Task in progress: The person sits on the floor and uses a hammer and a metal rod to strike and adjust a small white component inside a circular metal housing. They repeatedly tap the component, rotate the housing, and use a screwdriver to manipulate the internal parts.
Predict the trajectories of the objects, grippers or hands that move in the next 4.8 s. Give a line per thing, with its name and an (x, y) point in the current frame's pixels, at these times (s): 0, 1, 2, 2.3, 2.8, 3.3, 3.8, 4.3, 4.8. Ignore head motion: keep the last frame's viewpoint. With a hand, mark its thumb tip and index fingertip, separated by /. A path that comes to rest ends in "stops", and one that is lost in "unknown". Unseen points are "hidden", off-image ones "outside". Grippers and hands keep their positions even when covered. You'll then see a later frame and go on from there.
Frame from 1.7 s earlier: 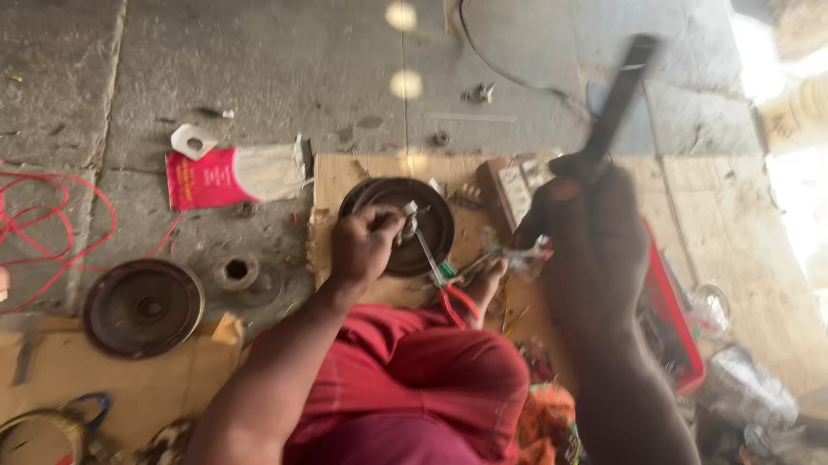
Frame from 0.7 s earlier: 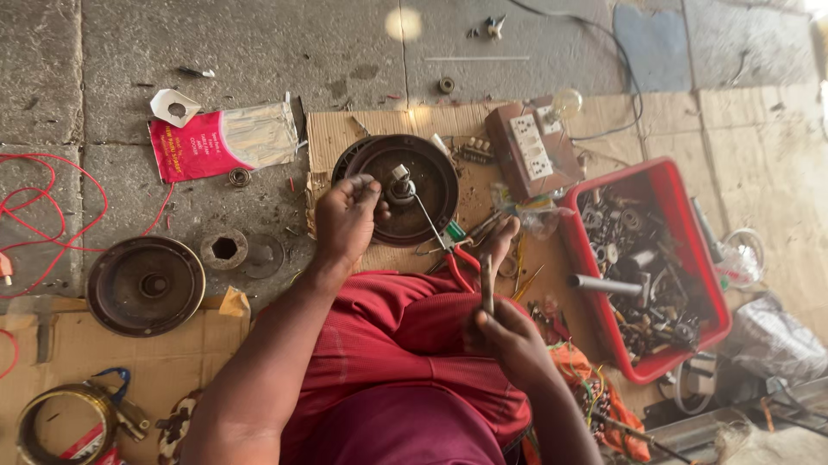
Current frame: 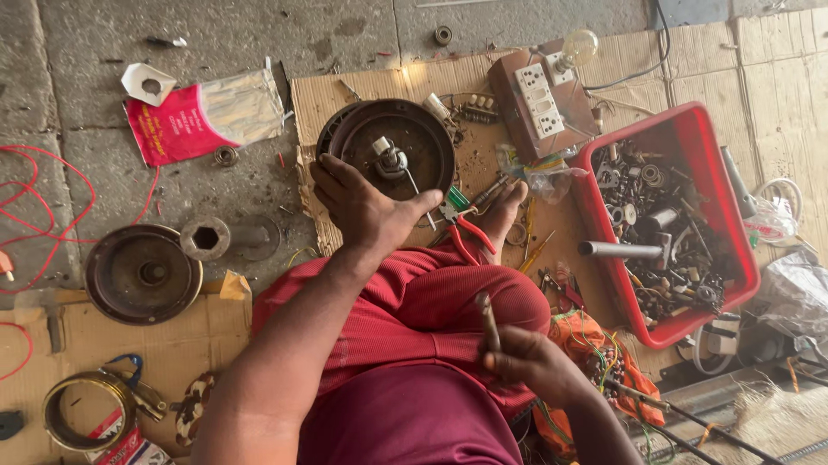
short thick metal rod: (489, 329) (485, 357) (467, 374) (494, 332) (536, 325) (696, 327) (622, 288) (593, 277) (634, 300)
round metal housing with shaft: (391, 158) (393, 160) (359, 179) stops
steel-handled hammer: (626, 251) (626, 251) (626, 251) (626, 251) (626, 251) (626, 251) (627, 257) (627, 257) (611, 239)
small hollow metal cylinder: (661, 218) (661, 218) (661, 218) (661, 218) (661, 218) (661, 218) (661, 218) (666, 216) (645, 191)
left hand: (434, 195)/(323, 155) (403, 211)/(338, 137) (300, 201)/(300, 189) (368, 280)/(370, 269) (508, 328)/(518, 313) (538, 331)/(530, 350) (531, 323)/(514, 359) (535, 324)/(519, 358) (532, 314)/(515, 348)
right hand: (487, 362)/(481, 355) (512, 385)/(506, 378) (513, 398)/(505, 400) (511, 350)/(506, 348) (547, 312)/(528, 309) (693, 299)/(683, 294) (633, 261)/(617, 272) (601, 253)/(600, 265) (647, 285)/(636, 293)

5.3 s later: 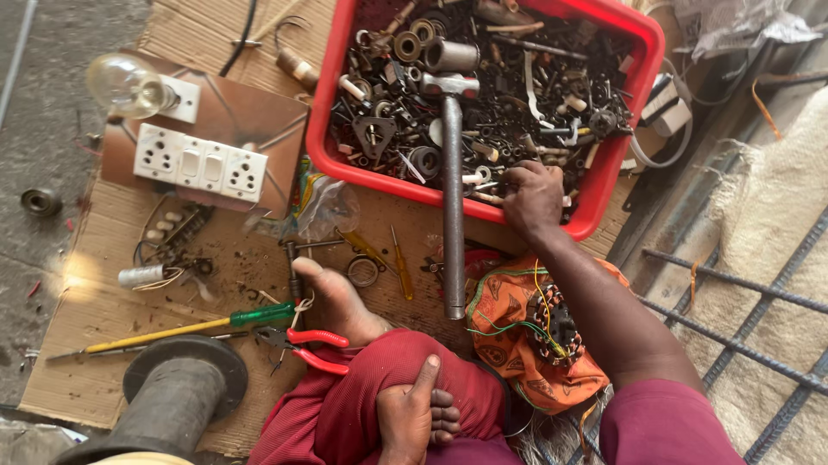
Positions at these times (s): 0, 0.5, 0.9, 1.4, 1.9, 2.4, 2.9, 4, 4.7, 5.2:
round metal housing with shaft: (136, 460) (136, 460) (136, 460) (136, 460) (134, 459) outside outside outside outside outside
screwdriver shaft with yellow band: (507, 188) (499, 194) (490, 201) outside outside outside outside outside outside outside
left hand: (431, 359)/(446, 400) (433, 356)/(448, 391) (422, 421)/(430, 428) outside outside outside outside outside outside outside
right hand: (516, 185)/(502, 182) (523, 166)/(520, 161) (517, 188)/(514, 184) outside outside outside outside outside outside outside

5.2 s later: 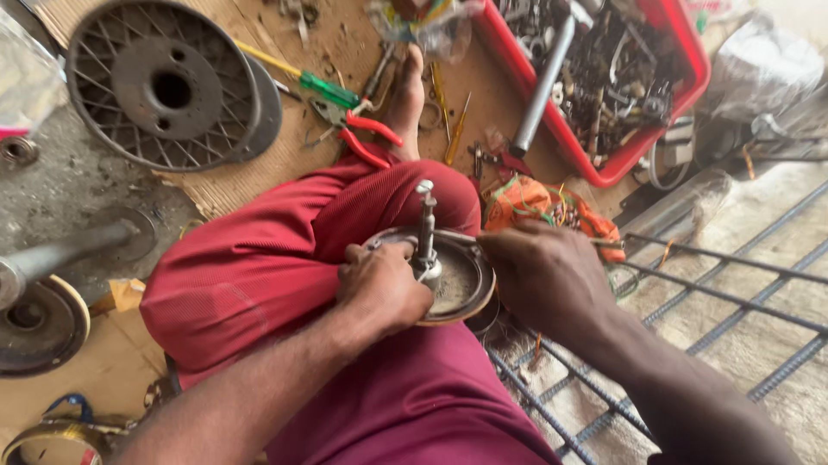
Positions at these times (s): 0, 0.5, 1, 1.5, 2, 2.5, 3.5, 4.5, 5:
round metal housing with shaft: (430, 275) (431, 260) (424, 255) (434, 261) (456, 267) (479, 267) (486, 263) (488, 282) (492, 270)
screwdriver shaft with yellow band: (484, 242) (486, 224) (493, 225) (481, 238) (519, 259) (532, 243) hidden (568, 237) (571, 160)
left hand: (422, 297)/(415, 257) (401, 282)/(410, 253) (393, 281)/(413, 246) (404, 280)/(413, 256) (437, 296)/(442, 253) (471, 289)/(473, 254) (474, 287)/(477, 250) (462, 295)/(469, 264) (449, 301)/(464, 251)
right hand: (489, 255)/(480, 240) (481, 236)/(478, 223) (493, 234)/(485, 221) (490, 243)/(477, 232) (521, 263)/(508, 254) (545, 278)/(511, 246) (491, 238)/(501, 233) (472, 252)/(485, 243) (556, 179)/(551, 171)

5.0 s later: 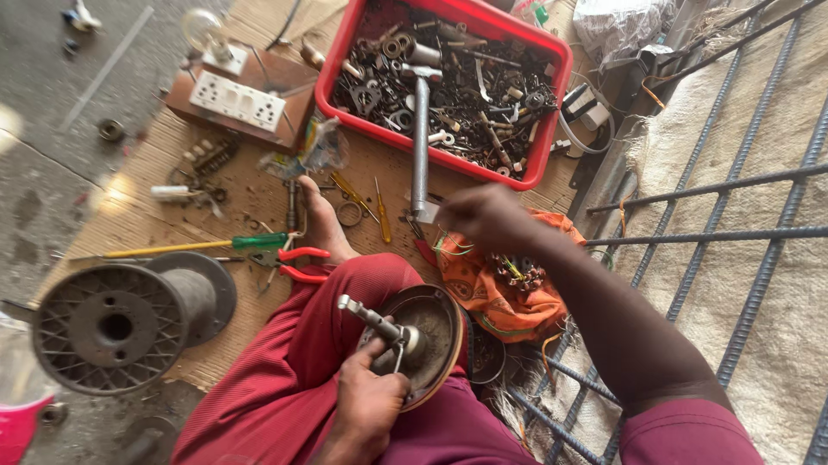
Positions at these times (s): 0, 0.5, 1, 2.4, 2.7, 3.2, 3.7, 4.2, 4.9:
round metal housing with shaft: (411, 344) (400, 353) (390, 355) (388, 356) (400, 350) (412, 342) (399, 331) (397, 336) (391, 332)
screwdriver shaft with yellow band: (446, 204) (463, 203) (471, 161) hidden hidden hidden hidden hidden hidden
thin metal pin: hidden hidden hidden hidden (540, 142) (486, 170) (401, 260) (384, 293) (386, 304)
left hand: (403, 379)/(400, 324) (384, 386)/(386, 331) (374, 389)/(374, 347) (368, 386)/(365, 344) (379, 386)/(390, 345) (402, 372)/(395, 335) (396, 365)/(394, 316) (396, 369)/(393, 318) (400, 348)/(392, 323)
right hand: (442, 226)/(436, 220) (452, 206)/(452, 193) (468, 165)/(468, 153) (568, 144)/(576, 137) (574, 138)/(579, 124) (505, 175)/(504, 147) (424, 239)/(414, 223) (408, 281)/(404, 272) (398, 313)/(402, 307)

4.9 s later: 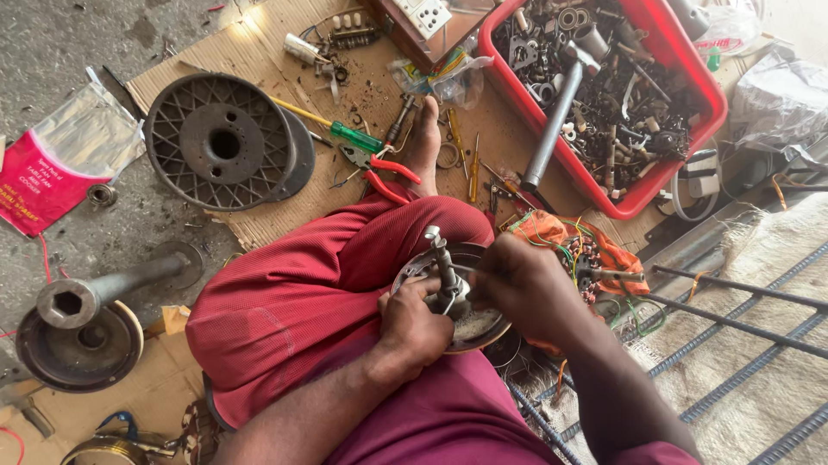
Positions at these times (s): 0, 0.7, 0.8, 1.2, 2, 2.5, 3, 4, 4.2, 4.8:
round metal housing with shaft: (453, 297) (454, 298) (453, 295) (455, 290) (449, 286) (454, 276) (453, 290) (458, 275) (459, 272) (426, 268)
thin metal pin: (471, 269) (475, 250) hidden hidden hidden hidden hidden hidden hidden (463, 238)
left hand: (456, 315)/(456, 291) (460, 317)/(461, 289) (462, 315)/(458, 284) (457, 312)/(459, 281) (466, 301)/(463, 276) (473, 302)/(464, 264) (487, 319)/(466, 279) (483, 304)/(461, 271) (488, 304)/(462, 261) (424, 290)/(385, 234)
right hand: (478, 282)/(484, 278) (475, 230)/(477, 222) (473, 228)/(478, 221) (464, 228)/(465, 232) (471, 219)/(470, 211) (485, 210)/(482, 213) (491, 222)/(487, 226) (488, 201)/(479, 203) (492, 201)/(488, 206) (463, 225)/(456, 212)

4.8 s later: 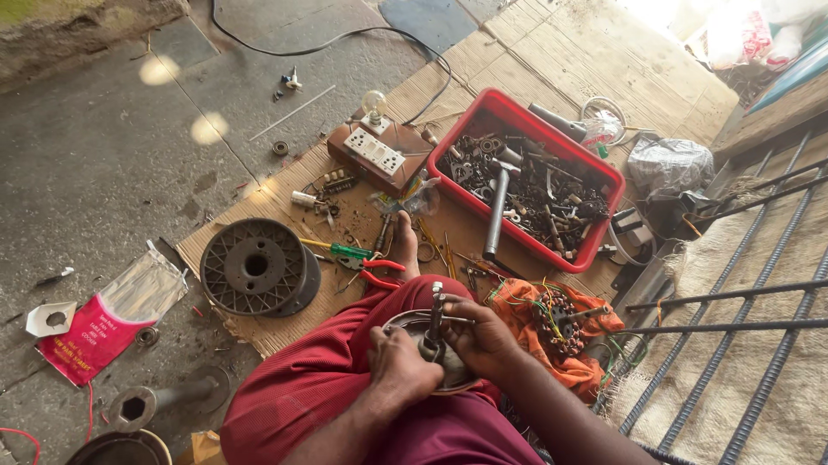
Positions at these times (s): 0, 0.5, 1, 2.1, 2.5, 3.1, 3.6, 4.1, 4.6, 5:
round metal housing with shaft: (431, 351) (429, 351) (437, 350) (443, 350) (442, 343) (427, 338) (410, 323) (382, 352) (358, 377) (364, 382)
thin metal pin: (455, 319) (464, 316) (465, 313) (476, 313) (461, 304) (451, 307) (424, 314) (430, 342) (394, 336) (385, 350)
left hand: (434, 370)/(390, 331) (446, 366)/(379, 319) (469, 378)/(422, 344) (471, 386)/(439, 335) (469, 365)/(438, 325) (463, 364)/(410, 330) (424, 375)/(403, 352) (378, 303)/(363, 283) (387, 362)/(363, 359) (386, 414)/(369, 365)
right hand: (452, 307)/(444, 300) (455, 309)/(469, 301) (463, 299)/(476, 299) (460, 301)/(465, 314) (471, 292)/(455, 297) (462, 291)/(433, 295) (430, 278)/(406, 300) (379, 367)/(361, 330) (366, 408)/(348, 376) (404, 348)/(402, 322)

